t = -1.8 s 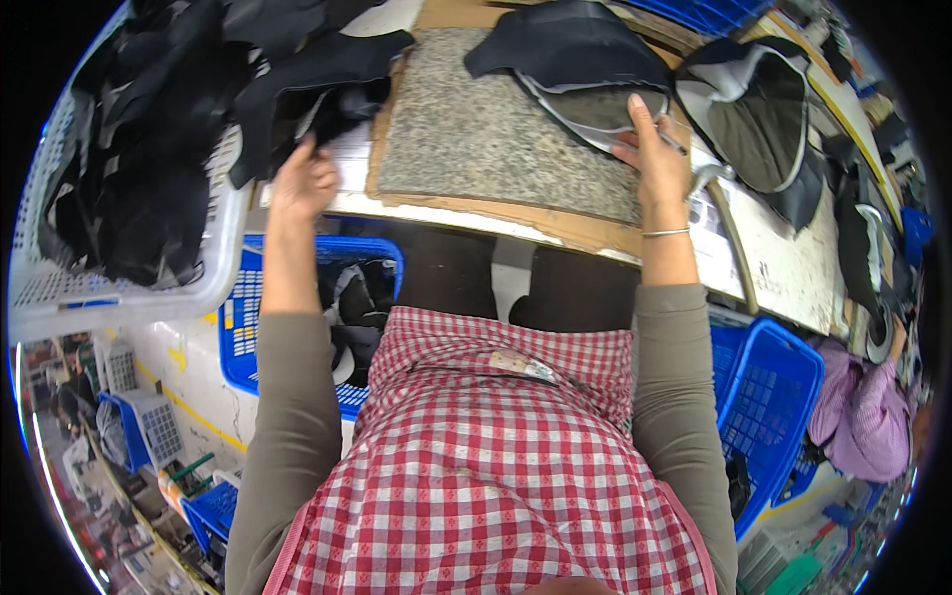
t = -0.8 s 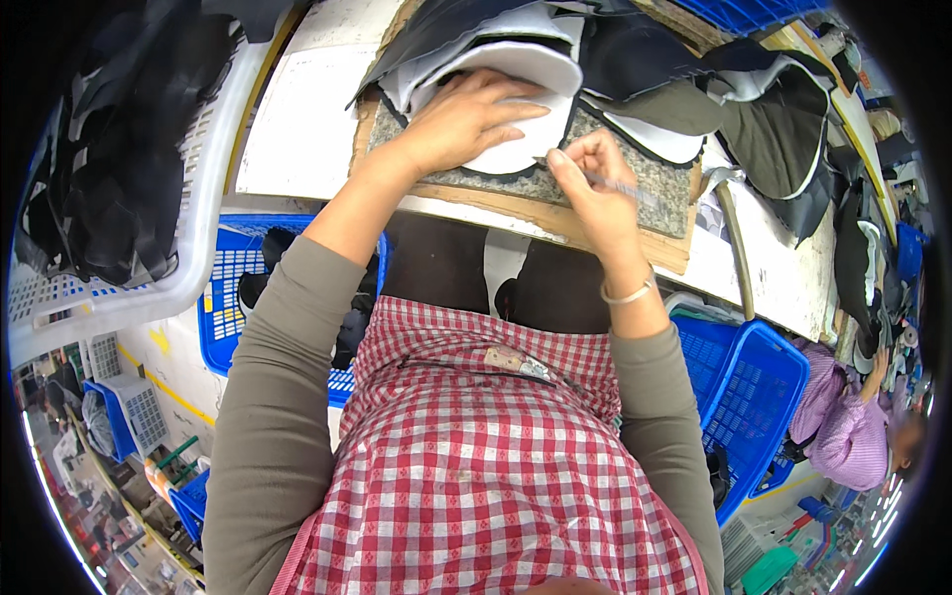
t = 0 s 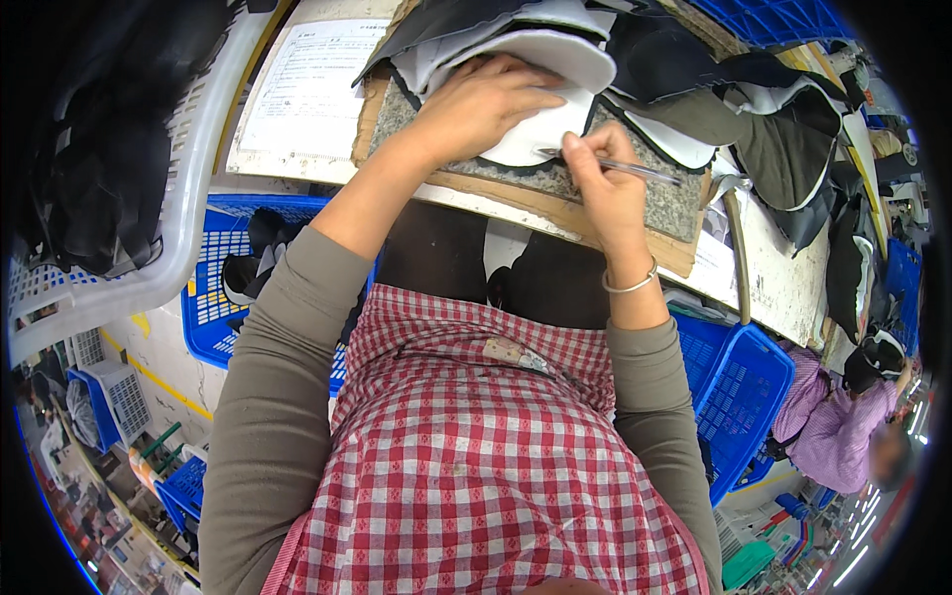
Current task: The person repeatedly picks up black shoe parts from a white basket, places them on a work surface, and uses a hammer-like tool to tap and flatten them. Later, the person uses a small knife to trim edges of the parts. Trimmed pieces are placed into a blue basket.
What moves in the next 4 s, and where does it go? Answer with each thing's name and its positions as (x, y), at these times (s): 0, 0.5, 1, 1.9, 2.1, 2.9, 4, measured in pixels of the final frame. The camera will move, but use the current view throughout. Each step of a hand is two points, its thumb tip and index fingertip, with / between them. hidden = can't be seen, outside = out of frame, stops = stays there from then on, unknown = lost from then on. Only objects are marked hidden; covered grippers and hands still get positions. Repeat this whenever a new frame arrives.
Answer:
ballpoint pen: (616, 165) hidden hidden (679, 201) (647, 166) (647, 173) (677, 205)
black shoe upper with lining: (669, 89) (644, 69) (881, 120) (827, 207) stops
black shoe upper with lining: (503, 71) (508, 56) (776, 32) (747, 89) stops
black shoe upper with lining: hidden outside outside outside (556, 93) (554, 76) (583, 46)
left hand: (530, 112)/(560, 95) (469, 20)/outside outside outside (611, 94)/(622, 63) (573, 117)/(571, 97) outside
right hand: (575, 139)/(583, 154) (664, 54)/(662, 75) (876, 129)/(865, 123) (651, 161)/(662, 127) (620, 136)/(637, 122) (600, 141)/(613, 166) (643, 173)/(645, 192)

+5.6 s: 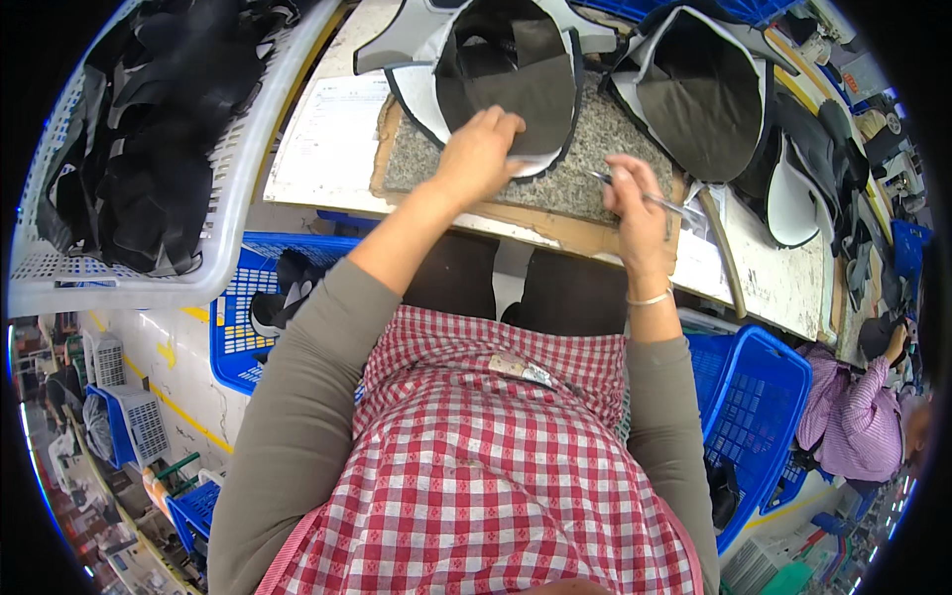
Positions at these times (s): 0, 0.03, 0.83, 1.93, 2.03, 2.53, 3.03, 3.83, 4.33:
ballpoint pen: (649, 196) (642, 192) (583, 170) (607, 151) (607, 167) (606, 165) (627, 166) (629, 160) (585, 155)
black shoe upper with lining: (495, 82) (496, 83) (493, 93) (589, 37) (573, 30) stops
black shoe upper with lining: hidden hidden hidden outside outside outside (339, 65) (444, 134) (447, 94)
left hand: (519, 158)/(519, 127) (514, 149)/(518, 125) (514, 141)/(515, 127) (540, 18)/(539, 10) outside (279, 10)/outside (253, 90)/(263, 79) (482, 185)/(473, 158) (499, 136)/(486, 116)
right hand: (619, 172)/(610, 167) (602, 169)/(598, 165) (540, 158)/(556, 168) (576, 119)/(565, 106) (574, 136)/(566, 130) (570, 134)/(566, 138) (599, 131)/(585, 128) (621, 130)/(594, 122) (546, 139)/(558, 147)

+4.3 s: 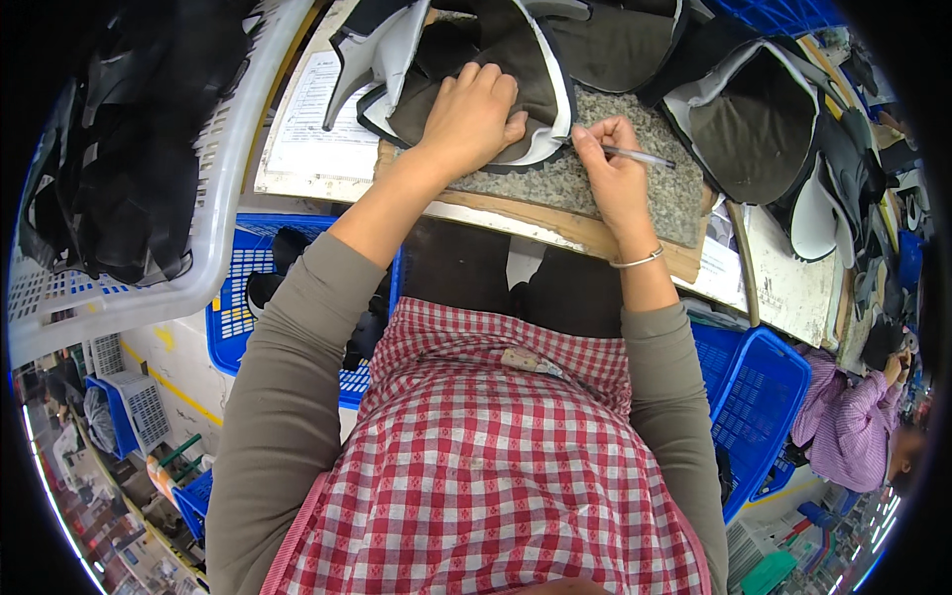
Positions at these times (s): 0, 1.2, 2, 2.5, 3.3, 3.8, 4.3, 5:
ballpoint pen: (616, 152) (646, 201) (643, 189) (595, 200) (595, 144) (534, 115) (519, 115) (563, 143)
black shoe upper with lining: (464, 74) (479, 70) (646, 108) stops
black shoe upper with lining: outside outside outside (348, 43) (354, 87) (361, 94) (362, 105) (326, 104)
left hand: (520, 121)/(505, 98) outside outside (354, 104)/(350, 98) (450, 180)/(437, 176) (444, 137)/(420, 116) (438, 122)/(412, 106) (442, 63)/(399, 22)
right hand: (574, 130)/(587, 139) (608, 170)/(610, 181) (613, 159)/(598, 160) (564, 176)/(551, 166) (573, 119)/(559, 113) (471, 109)/(483, 111) (463, 113)/(486, 121) (506, 133)/(524, 148)

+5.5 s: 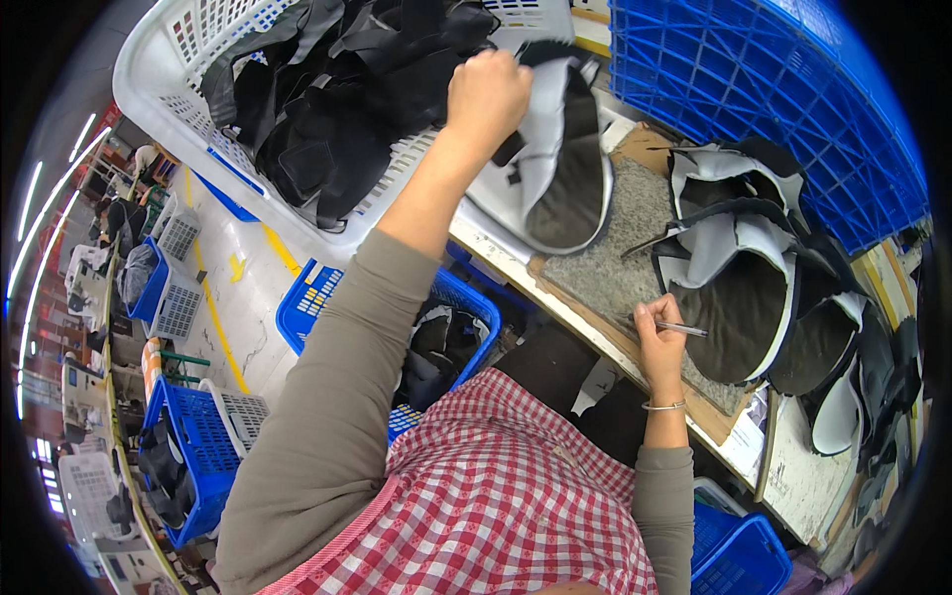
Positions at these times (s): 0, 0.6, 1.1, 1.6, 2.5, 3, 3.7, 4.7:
ballpoint pen: (665, 326) (669, 333) (672, 341) (661, 263) (643, 295) (659, 304) (669, 291) (669, 312)
black shoe upper with lining: (553, 149) (597, 131) (597, 131) hidden hidden hidden hidden hidden
black shoe upper with lining: hidden (433, 94) (557, 94) (610, 223) (586, 211) (593, 204) (609, 178) hidden
black shoe upper with lining: hidden hidden hidden hidden (470, 159) (470, 159) (470, 159) (589, 211)
left hand: (521, 74)/(507, 78) (417, 95)/(407, 78) (451, 27)/(474, 29) (626, 198)/(634, 160) (599, 252)/(603, 239) (613, 246)/(618, 235) (421, 182)/(423, 184) (612, 280)/(639, 254)
right hand: (637, 305)/(647, 320) (637, 313)/(646, 326) (642, 309)/(652, 294) (639, 238)/(654, 242) (610, 273)/(624, 286) (623, 275)/(632, 282) (656, 264)/(648, 248) (638, 286)/(642, 287)

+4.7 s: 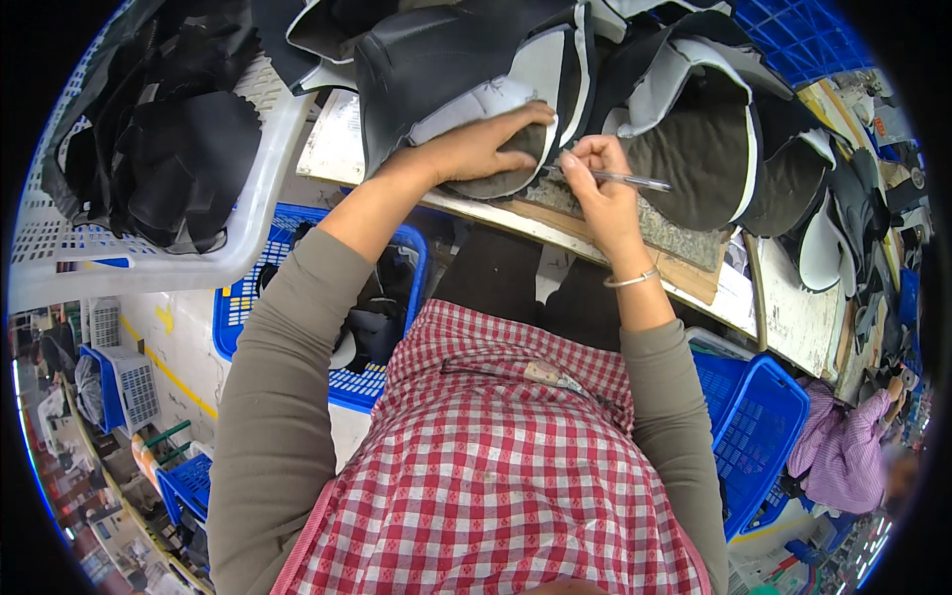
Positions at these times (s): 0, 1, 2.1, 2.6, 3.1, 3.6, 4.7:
ballpoint pen: (613, 177) (579, 168) (551, 206) (770, 101) (523, 143) (554, 65) (621, 194)
black shoe upper with lining: hidden hidden (426, 49) (426, 49) (426, 49) (525, 40) hidden
black shoe upper with lining: (476, 92) (479, 104) (473, 117) (647, 19) (699, 13) stops
black shoe upper with lining: (320, 37) (320, 37) (342, 14) (332, 35) (311, 42) (315, 64) (471, 96)
left hand: (530, 158)/(552, 121) (505, 147)/(524, 138) (436, 8)/outside (402, 39)/(336, 16) (431, 12)/outside (427, 64)/(328, 28) (525, 182)/(523, 133)
right hand: (565, 157)/(571, 157) (527, 158)/(545, 165) (500, 171)/(491, 150) outside (477, 111)/(487, 79) (531, 51)/(548, 34) (578, 170)/(588, 169)

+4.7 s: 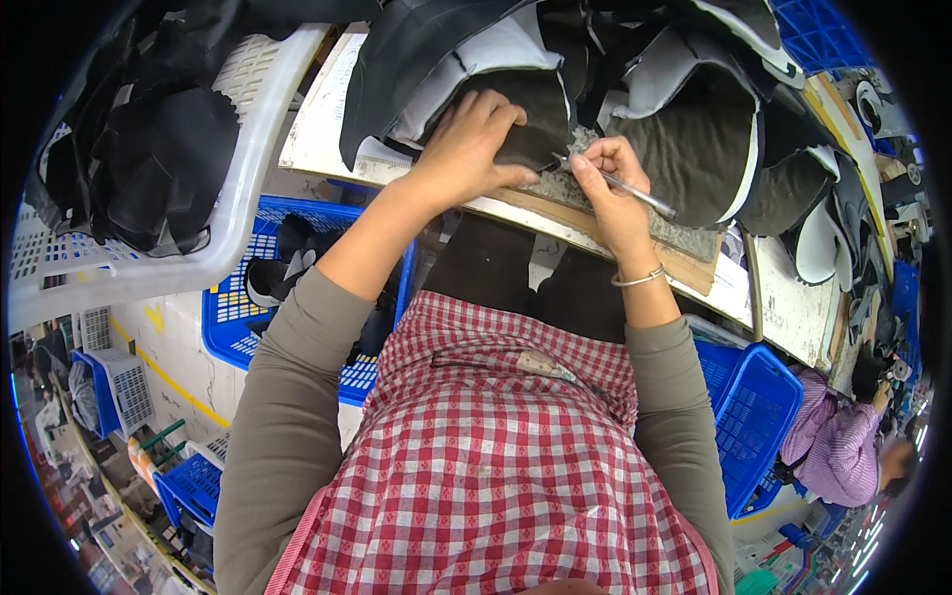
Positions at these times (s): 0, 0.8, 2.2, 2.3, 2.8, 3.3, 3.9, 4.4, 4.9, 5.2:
ballpoint pen: (619, 184) (598, 165) (620, 188) (623, 187) (636, 198) (608, 187) (593, 176) (618, 181) (832, 324) (773, 109)
black shoe upper with lining: (461, 82) (458, 97) outside outside outside outside outside outside hidden hidden
black shoe upper with lining: hidden hidden outside outside outside (452, 95) (464, 99) (477, 104) (737, 5) (795, 54)
left hand: (518, 171)/(516, 119) (500, 135)/(505, 110) outside outside/(231, 29) unknown
right hand: (574, 159)/(584, 158) (551, 147)/(568, 162) (580, 172)/(563, 170) (583, 172)/(565, 170) (602, 159)/(570, 166) (556, 162)/(568, 164) (539, 159)/(557, 171) (566, 158)/(584, 173) (825, 304)/(822, 238) (759, 66)/(781, 62)

